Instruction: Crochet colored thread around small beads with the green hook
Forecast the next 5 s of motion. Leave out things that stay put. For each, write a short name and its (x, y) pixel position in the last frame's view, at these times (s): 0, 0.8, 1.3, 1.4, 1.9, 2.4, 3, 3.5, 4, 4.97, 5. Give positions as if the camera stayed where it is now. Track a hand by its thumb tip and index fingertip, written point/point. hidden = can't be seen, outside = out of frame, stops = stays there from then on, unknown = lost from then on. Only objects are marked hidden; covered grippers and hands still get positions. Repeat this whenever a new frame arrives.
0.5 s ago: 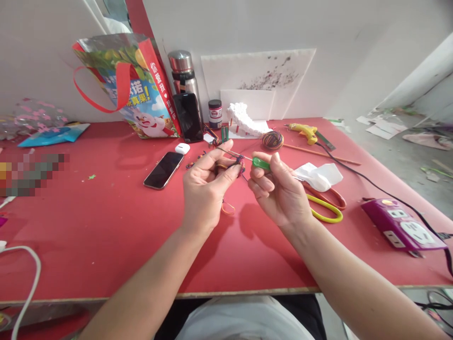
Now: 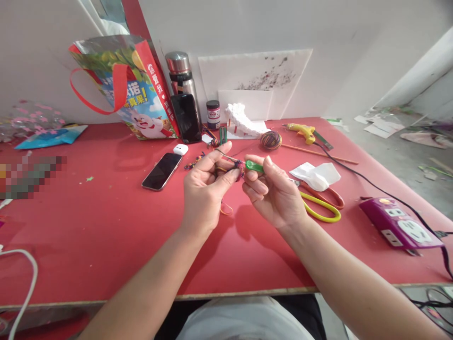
green-handled crochet hook: (262, 169) (262, 172) (266, 178) (268, 178) (268, 170) stops
left hand: (244, 168)/(233, 145) (243, 168)/(236, 143) (248, 172)/(237, 146) (248, 174)/(238, 147) (249, 171)/(240, 148) (242, 168)/(235, 150) (239, 165)/(234, 147) (240, 166)/(239, 166) (239, 167)/(235, 168) (239, 163)/(239, 172) (239, 163)/(239, 172)
right hand: (258, 155)/(249, 157) (252, 166)/(250, 168) (255, 180)/(256, 173) (254, 181)/(255, 175) (261, 161)/(251, 161) (258, 163)/(248, 161) stops

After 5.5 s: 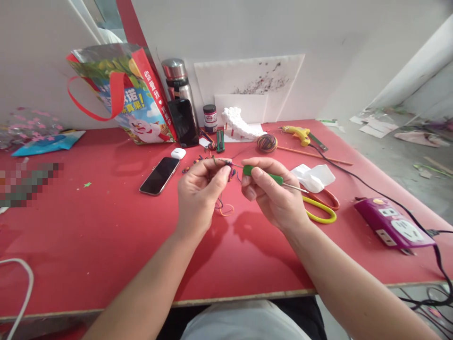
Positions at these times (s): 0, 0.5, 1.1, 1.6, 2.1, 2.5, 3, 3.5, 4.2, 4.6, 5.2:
green-handled crochet hook: (263, 175) (261, 179) (247, 185) (266, 188) (284, 186) (263, 190) (261, 189) (264, 181) (267, 180) stops
small multicolored crochet piece with thread: (230, 171) (231, 177) (225, 179) (235, 177) (244, 169) (237, 179) (231, 181) stops
left hand: (232, 166)/(230, 164) (235, 174)/(229, 167) (229, 177)/(222, 168) (240, 175)/(223, 154) (249, 164)/(231, 126) (240, 172)/(226, 151) (234, 177)/(224, 161) stops
right hand: (252, 169)/(245, 165) (240, 173)/(242, 173) (230, 178)/(224, 175) (241, 176)/(232, 177) (253, 173)/(240, 164) (240, 185)/(233, 174) (241, 183)/(234, 178) (250, 173)/(245, 182) (253, 173)/(250, 181) stops

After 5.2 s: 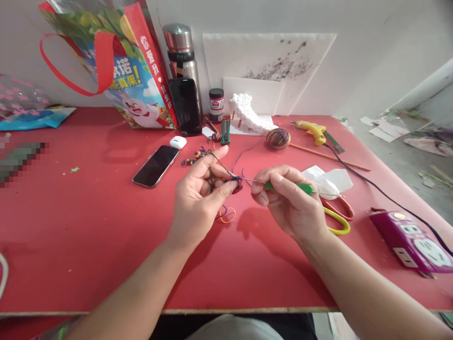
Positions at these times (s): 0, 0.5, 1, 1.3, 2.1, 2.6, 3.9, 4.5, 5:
green-handled crochet hook: (289, 187) (287, 187) (286, 188) (286, 188) (286, 189) (277, 191) (274, 196) (273, 188) (270, 192)
left hand: (241, 178)/(230, 153) (242, 179)/(232, 153) (244, 180)/(233, 153) (243, 180)/(233, 153) (245, 181)/(232, 150) (241, 179)/(220, 141) (245, 182)/(220, 138) (248, 181)/(223, 145) (243, 180)/(220, 146)
right hand: (270, 174)/(263, 182) (268, 175)/(263, 183) (266, 177)/(262, 185) (265, 177)/(260, 184) (265, 176)/(261, 185) (261, 180)/(250, 180) (253, 190)/(252, 195) (262, 181)/(255, 181) (258, 188)/(248, 181)

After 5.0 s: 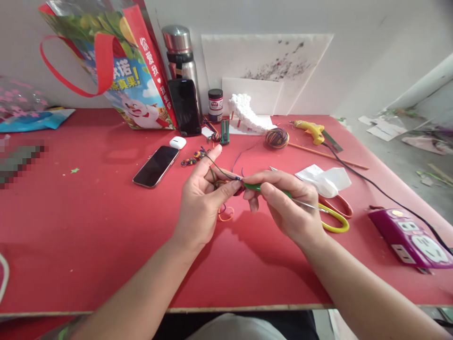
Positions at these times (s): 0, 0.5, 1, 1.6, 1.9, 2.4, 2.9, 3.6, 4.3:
green-handled crochet hook: (269, 190) (266, 186) (262, 193) (260, 199) (263, 193) (269, 192) (276, 189) (288, 188) (293, 189)
left hand: (243, 178)/(219, 145) (240, 176)/(220, 145) (243, 181)/(221, 151) (248, 181)/(209, 141) (246, 184)/(209, 137) (241, 182)/(207, 139) (243, 186)/(205, 136) (238, 183)/(211, 132) (238, 183)/(216, 132)
right hand: (258, 187)/(248, 179) (255, 185)/(248, 172) (253, 193)/(243, 181) (246, 201)/(237, 182) (256, 196)/(244, 180) (263, 193)/(252, 180) (270, 188)/(256, 180) (280, 186)/(270, 179) (284, 186)/(272, 178)

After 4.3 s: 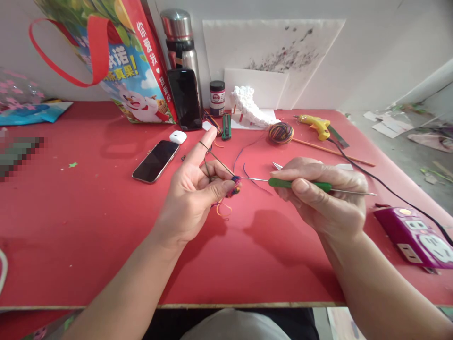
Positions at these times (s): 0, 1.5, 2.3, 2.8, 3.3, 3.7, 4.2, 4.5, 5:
green-handled crochet hook: (300, 185) (274, 178) (272, 182) (271, 192) (272, 194) (279, 198) (289, 190) stops
small multicolored crochet piece with thread: (234, 185) (236, 174) (239, 181) (243, 184) (240, 189) (244, 192) (252, 184) (253, 186) (250, 193)
left hand: (240, 179)/(218, 125) (250, 173)/(217, 125) (248, 177)/(225, 137) (260, 181)/(224, 134) (253, 189)/(240, 151) (260, 201)/(239, 143) (254, 184)/(241, 146) (255, 183)/(242, 146) (254, 191)/(246, 149)
right hand: (290, 182)/(277, 174) (272, 171)/(260, 168) (270, 177)/(253, 168) (253, 189)/(246, 178) (258, 195)/(244, 170) (251, 194)/(239, 184) (266, 183)/(258, 172) (272, 178)/(261, 175) (280, 186)/(260, 182)

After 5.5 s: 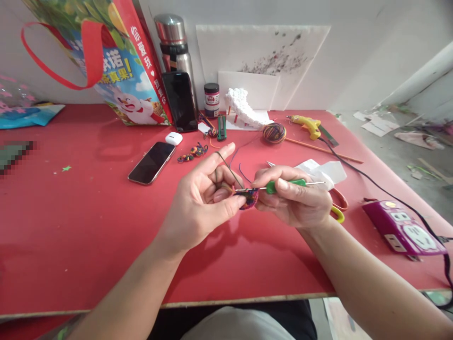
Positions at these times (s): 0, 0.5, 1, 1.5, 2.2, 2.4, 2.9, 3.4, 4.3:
green-handled crochet hook: (285, 185) (286, 180) (292, 176) (292, 177) (289, 179) (290, 178) (289, 177) (287, 183) (285, 181)
small multicolored crochet piece with thread: (247, 196) (252, 193) (258, 183) (256, 183) (260, 188) (256, 186) (252, 179) (248, 189) (247, 184)
left hand: (253, 200)/(239, 144) (260, 211)/(243, 137) (258, 204)/(248, 143) (239, 171)/(241, 139) (258, 187)/(241, 142) (255, 180)/(240, 141) (239, 165)/(240, 180) (236, 178)/(245, 179) (237, 178)/(253, 180)
right hand: (277, 181)/(260, 186) (278, 174)/(263, 179) (283, 165)/(270, 171) (279, 167)/(268, 171) (276, 168)/(264, 173) (277, 169)/(265, 174) (274, 165)/(265, 168) (273, 175)/(259, 177) (272, 173)/(258, 175)

